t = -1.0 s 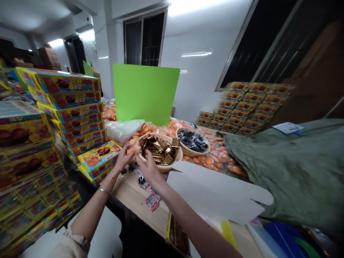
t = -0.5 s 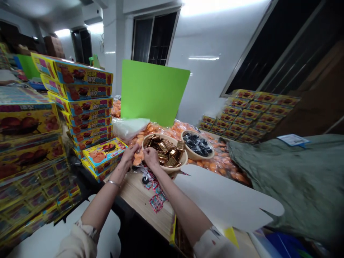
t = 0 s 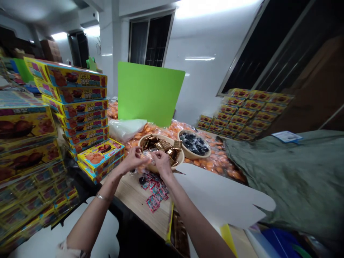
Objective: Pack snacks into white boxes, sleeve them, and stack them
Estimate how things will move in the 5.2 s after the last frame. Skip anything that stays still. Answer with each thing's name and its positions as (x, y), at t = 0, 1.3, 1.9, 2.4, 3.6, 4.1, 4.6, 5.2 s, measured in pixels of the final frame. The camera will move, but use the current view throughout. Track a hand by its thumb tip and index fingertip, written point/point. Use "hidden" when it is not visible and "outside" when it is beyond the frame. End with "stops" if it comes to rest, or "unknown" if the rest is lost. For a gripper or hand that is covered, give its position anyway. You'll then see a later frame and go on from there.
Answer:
curved orange snack in clear wrapper: (149, 158) (162, 199) (193, 222) (183, 221) (186, 223) stops
round orange snack in clear wrapper: (142, 159) (149, 200) (145, 178) (142, 184) (135, 173) stops
left hand: (144, 153)/(141, 148) (156, 191)/(161, 180) (152, 174)/(143, 162) (148, 183)/(142, 170) unknown
right hand: (152, 152)/(151, 155) (165, 206)/(161, 183) (201, 223)/(200, 223) (201, 242)/(187, 234) outside outside (243, 255)/(233, 251) (257, 254)/(261, 245)

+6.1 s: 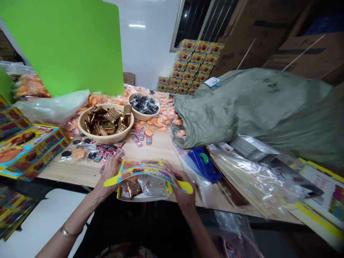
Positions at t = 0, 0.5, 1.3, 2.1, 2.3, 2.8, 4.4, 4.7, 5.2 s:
yellow printed snack box with white inside: (146, 179) (145, 186) (150, 177) (145, 165) (146, 166) (148, 165) (157, 164) (156, 166) (155, 167)
left hand: (128, 172)/(124, 156) (122, 199)/(130, 183) (124, 183)/(130, 170) (118, 154)/(116, 165) (125, 156)/(122, 163) (126, 165)/(124, 159) (134, 168)/(149, 164) stops
right hand: (169, 178)/(169, 171) (169, 197)/(163, 181) (187, 166)/(180, 168) (172, 160)/(169, 158) (172, 160)/(170, 157) (172, 161)/(171, 159) (180, 169)/(176, 160) (217, 170)/(215, 175) (225, 171)/(221, 174)

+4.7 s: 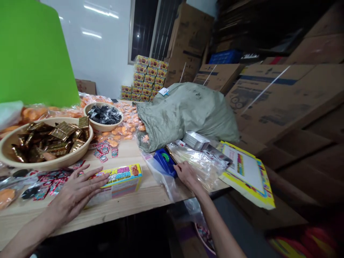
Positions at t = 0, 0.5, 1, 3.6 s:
yellow printed snack box with white inside: (118, 181) (116, 183) (117, 182) outside
left hand: (92, 190)/(108, 182) (91, 192)/(107, 183) (92, 190)/(106, 181) outside
right hand: (175, 165)/(175, 170) (181, 165)/(179, 168) (182, 180)/(178, 179) (101, 252)/(107, 243)

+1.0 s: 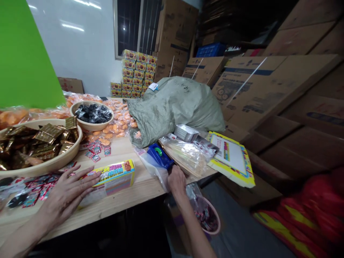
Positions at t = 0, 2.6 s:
yellow printed snack box with white inside: (110, 180) outside
left hand: (84, 190)/(99, 180) outside
right hand: (174, 172)/(170, 171) (99, 248)/(105, 239)

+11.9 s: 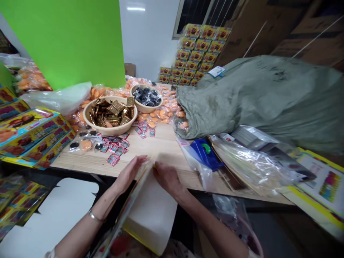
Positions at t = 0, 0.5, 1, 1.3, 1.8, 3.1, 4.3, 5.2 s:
yellow printed snack box with white inside: (144, 208) (142, 211) (156, 183) (167, 146) hidden (160, 143) stops
black disc in clear wrapper: (99, 146) (99, 146) (99, 146) (99, 146) (93, 149) (83, 152) (149, 149) (148, 149)
small red and blue sachet: (113, 160) (113, 160) (113, 160) (114, 159) hidden (89, 165) (142, 157) (140, 157)
right hand: (157, 168)/(155, 170) (166, 185)/(159, 175) (182, 170)/(175, 163) (184, 159)/(182, 150) unknown

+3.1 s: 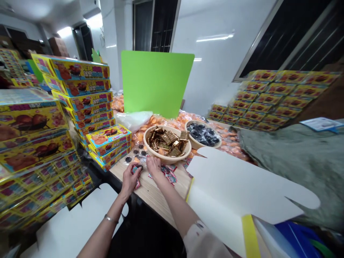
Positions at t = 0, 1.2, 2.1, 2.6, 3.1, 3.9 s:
black disc in clear wrapper: (137, 168) (205, 200) stops
small red and blue sachet: (137, 184) (194, 205) (195, 206) (195, 206) (195, 206) hidden
small white sachet with red mark: hidden (201, 214) (203, 215) (205, 215) (205, 216) (204, 223)
left hand: (140, 168)/(139, 164) (203, 186)/(203, 189) (160, 151)/(165, 150) (160, 142)/(165, 143) unknown

